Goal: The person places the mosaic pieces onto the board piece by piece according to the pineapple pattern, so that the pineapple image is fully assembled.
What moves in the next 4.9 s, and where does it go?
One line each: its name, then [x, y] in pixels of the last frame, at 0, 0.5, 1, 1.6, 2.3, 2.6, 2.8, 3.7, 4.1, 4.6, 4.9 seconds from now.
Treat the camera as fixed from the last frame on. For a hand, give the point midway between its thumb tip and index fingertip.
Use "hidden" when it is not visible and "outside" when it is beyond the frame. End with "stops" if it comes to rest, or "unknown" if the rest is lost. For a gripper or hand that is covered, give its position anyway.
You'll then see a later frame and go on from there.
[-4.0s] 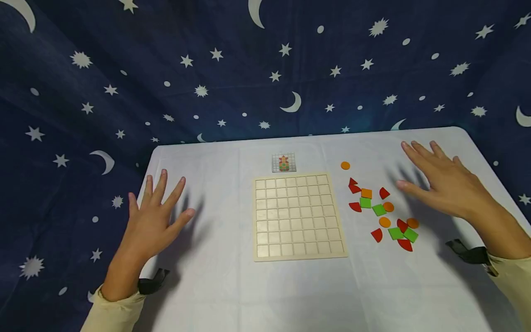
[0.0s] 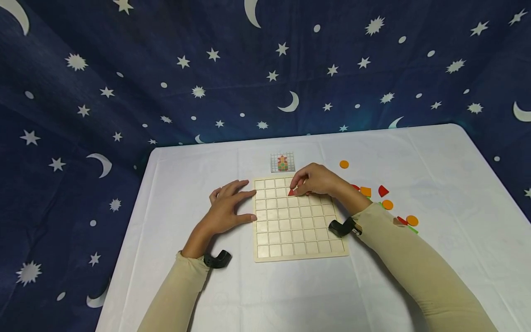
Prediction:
orange square tile: [366, 192] [366, 192] [366, 192] [366, 192] [366, 192] [366, 192] [363, 190] [312, 197] [298, 199] [294, 201] [293, 201]
right hand: [295, 193] [295, 193] [312, 174] [363, 188] [371, 193] [370, 191] [367, 190] [314, 196] [301, 199] [297, 199] [296, 199]

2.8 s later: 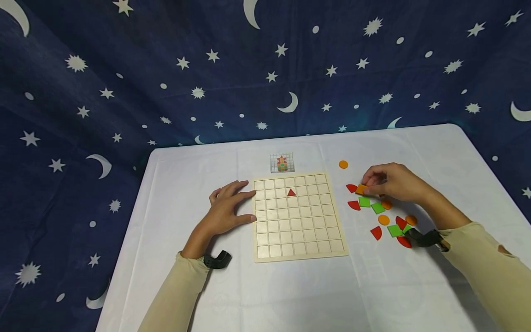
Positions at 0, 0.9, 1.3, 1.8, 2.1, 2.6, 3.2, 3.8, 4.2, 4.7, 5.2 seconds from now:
orange square tile: [362, 190] [311, 197] [297, 199] [294, 201] stops
right hand: [366, 190] [314, 196] [300, 199] [296, 200] [295, 199] [297, 200] [298, 202] [331, 187] [352, 186] [352, 188] [352, 192]

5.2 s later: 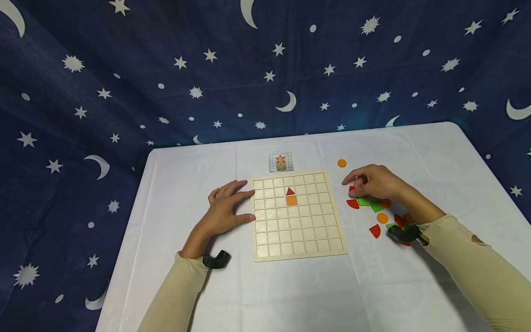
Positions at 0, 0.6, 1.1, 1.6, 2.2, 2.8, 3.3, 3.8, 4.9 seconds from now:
red quarter-circle tile: [353, 189] [321, 192] [306, 197] [303, 199] stops
red quarter-circle tile: [353, 204] [353, 204] [353, 204] [353, 204] [353, 204] [353, 204] [353, 204] [353, 203] [344, 196]
right hand: [350, 190] [326, 192] [310, 196] [307, 198] [305, 199] [307, 200] [320, 191] [353, 202] [345, 202]

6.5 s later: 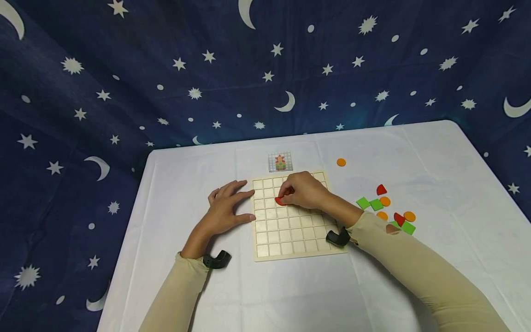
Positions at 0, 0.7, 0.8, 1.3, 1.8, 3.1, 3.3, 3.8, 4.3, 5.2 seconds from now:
orange circle tile: [385, 201] [385, 201] [385, 201] [385, 201] [385, 201] [382, 198] [377, 195] [336, 199] [301, 209] [294, 211]
right hand: [282, 202] [285, 203] [286, 201] [326, 184] [374, 197] [385, 202] [379, 199] [340, 204] [303, 212] [296, 214]

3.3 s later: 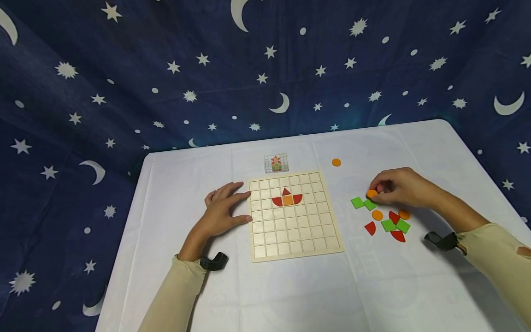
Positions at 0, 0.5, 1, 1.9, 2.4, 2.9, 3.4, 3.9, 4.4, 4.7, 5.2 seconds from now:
orange circle tile: [372, 194] [331, 199] [297, 209] [290, 211] stops
red quarter-circle tile: [375, 188] [375, 188] [375, 188] [375, 188] [375, 188] [375, 188] [374, 187] [374, 187] [377, 183] [375, 176] [338, 187]
right hand: [373, 197] [335, 203] [299, 212] [292, 214] [292, 213] [296, 212] [341, 191] [375, 186] [378, 187] [368, 182] [339, 190]

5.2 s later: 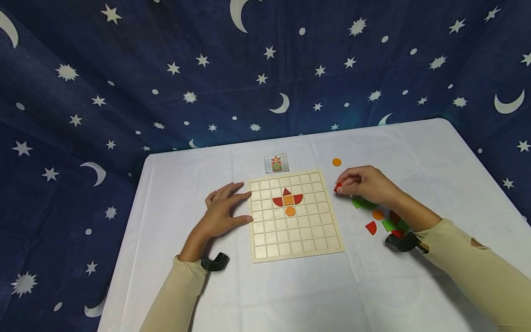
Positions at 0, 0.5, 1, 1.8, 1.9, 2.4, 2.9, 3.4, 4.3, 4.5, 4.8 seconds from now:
red quarter-circle tile: [339, 187] [308, 202] [301, 210] stops
red quarter-circle tile: [394, 217] [394, 217] [394, 217] [394, 217] [394, 217] [394, 217] [394, 217] [394, 217] [388, 202] [388, 201] [378, 192]
right hand: [339, 189] [311, 202] [303, 210] [308, 213] [308, 213] [318, 193] [341, 172] [367, 187] [391, 203] [392, 202] [380, 194]

